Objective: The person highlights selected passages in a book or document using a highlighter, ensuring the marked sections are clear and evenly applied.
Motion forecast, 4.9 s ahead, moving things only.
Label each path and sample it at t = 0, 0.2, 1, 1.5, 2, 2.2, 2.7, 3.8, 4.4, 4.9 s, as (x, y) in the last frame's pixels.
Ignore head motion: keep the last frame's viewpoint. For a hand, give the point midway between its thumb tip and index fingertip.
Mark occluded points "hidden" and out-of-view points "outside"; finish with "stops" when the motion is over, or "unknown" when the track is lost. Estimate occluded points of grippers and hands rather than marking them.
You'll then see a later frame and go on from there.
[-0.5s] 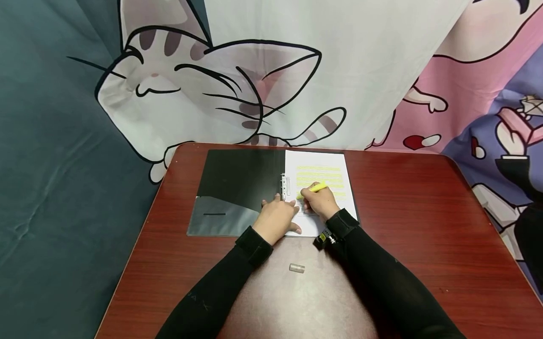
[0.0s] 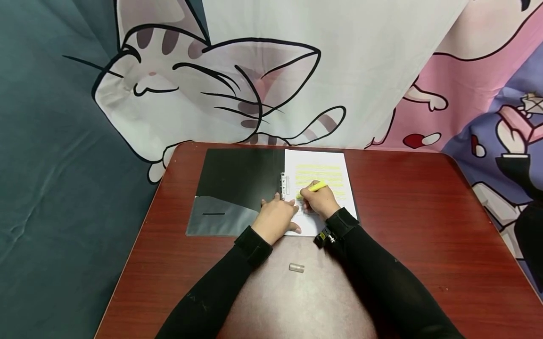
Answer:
yellow highlighter: (313, 189) (314, 189) (316, 189) (317, 189) (319, 190) (321, 189) (323, 189) (326, 189) (329, 190) (331, 190)
right hand: (297, 193) (298, 194) (301, 194) (302, 195) (304, 195) (305, 194) (307, 194) (311, 194) (314, 194) (316, 195)

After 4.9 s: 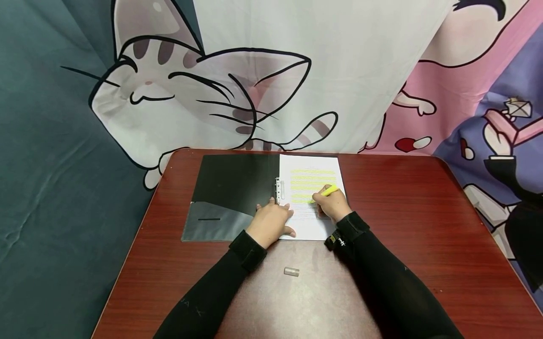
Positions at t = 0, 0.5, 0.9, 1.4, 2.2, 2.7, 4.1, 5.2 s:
yellow highlighter: (325, 193) (328, 193) (330, 193) (332, 193) (335, 193) (337, 193) (342, 193) (346, 193)
right hand: (310, 198) (313, 198) (315, 198) (316, 198) (319, 198) (321, 198) (326, 198) (330, 197)

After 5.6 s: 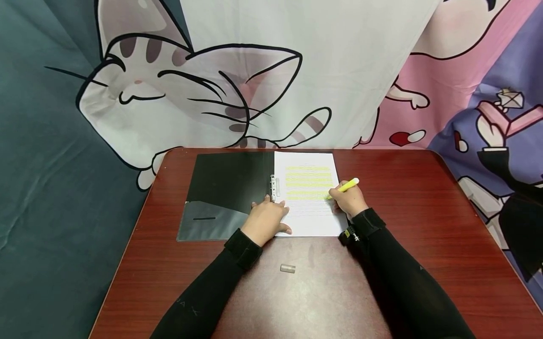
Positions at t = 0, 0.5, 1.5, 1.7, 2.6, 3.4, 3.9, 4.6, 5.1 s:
yellow highlighter: (343, 188) (345, 188) (350, 189) (349, 189) (315, 185) (300, 191) stops
right hand: (326, 194) (329, 194) (333, 194) (332, 193) (298, 188) (285, 196) stops

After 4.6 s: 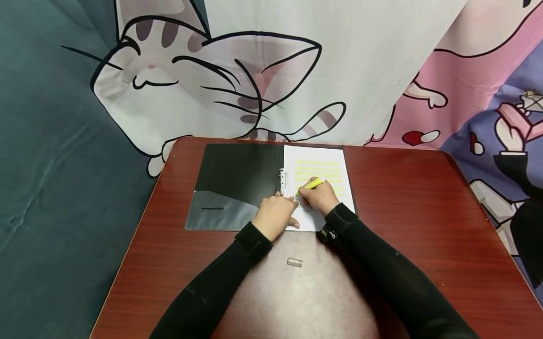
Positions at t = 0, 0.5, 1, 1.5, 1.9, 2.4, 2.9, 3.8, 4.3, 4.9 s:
yellow highlighter: (311, 186) (312, 185) (313, 185) (315, 186) (317, 186) (318, 185) (320, 186) (322, 186) (324, 186) (327, 186)
right hand: (295, 192) (297, 193) (299, 192) (300, 192) (302, 192) (303, 192) (305, 192) (307, 192) stops

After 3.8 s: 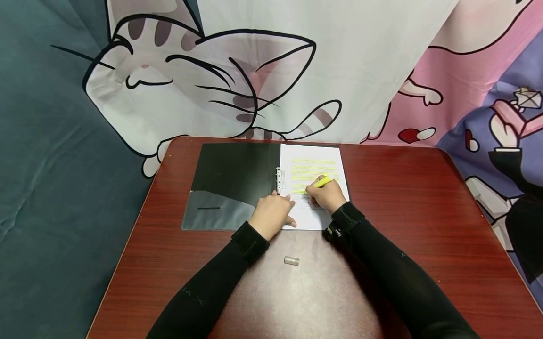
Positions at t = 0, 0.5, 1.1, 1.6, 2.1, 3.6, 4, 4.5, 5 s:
yellow highlighter: (318, 185) (320, 185) (323, 185) (321, 185) (321, 185) (326, 185) (328, 185) (329, 185) (332, 185)
right hand: (304, 190) (305, 191) (307, 189) (306, 190) (306, 190) (311, 191) (313, 191) stops

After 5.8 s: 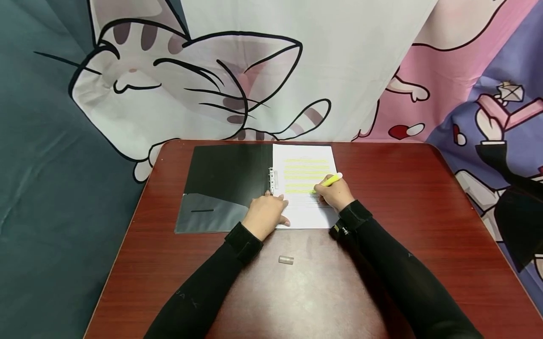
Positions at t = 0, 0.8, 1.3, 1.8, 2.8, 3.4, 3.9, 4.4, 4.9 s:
yellow highlighter: (327, 183) (330, 183) (331, 184) (332, 184) (335, 183) (338, 184) (340, 183) (343, 183) (345, 183)
right hand: (311, 189) (314, 189) (316, 189) (317, 190) (320, 190) (323, 189) (324, 190) (327, 190) (329, 190)

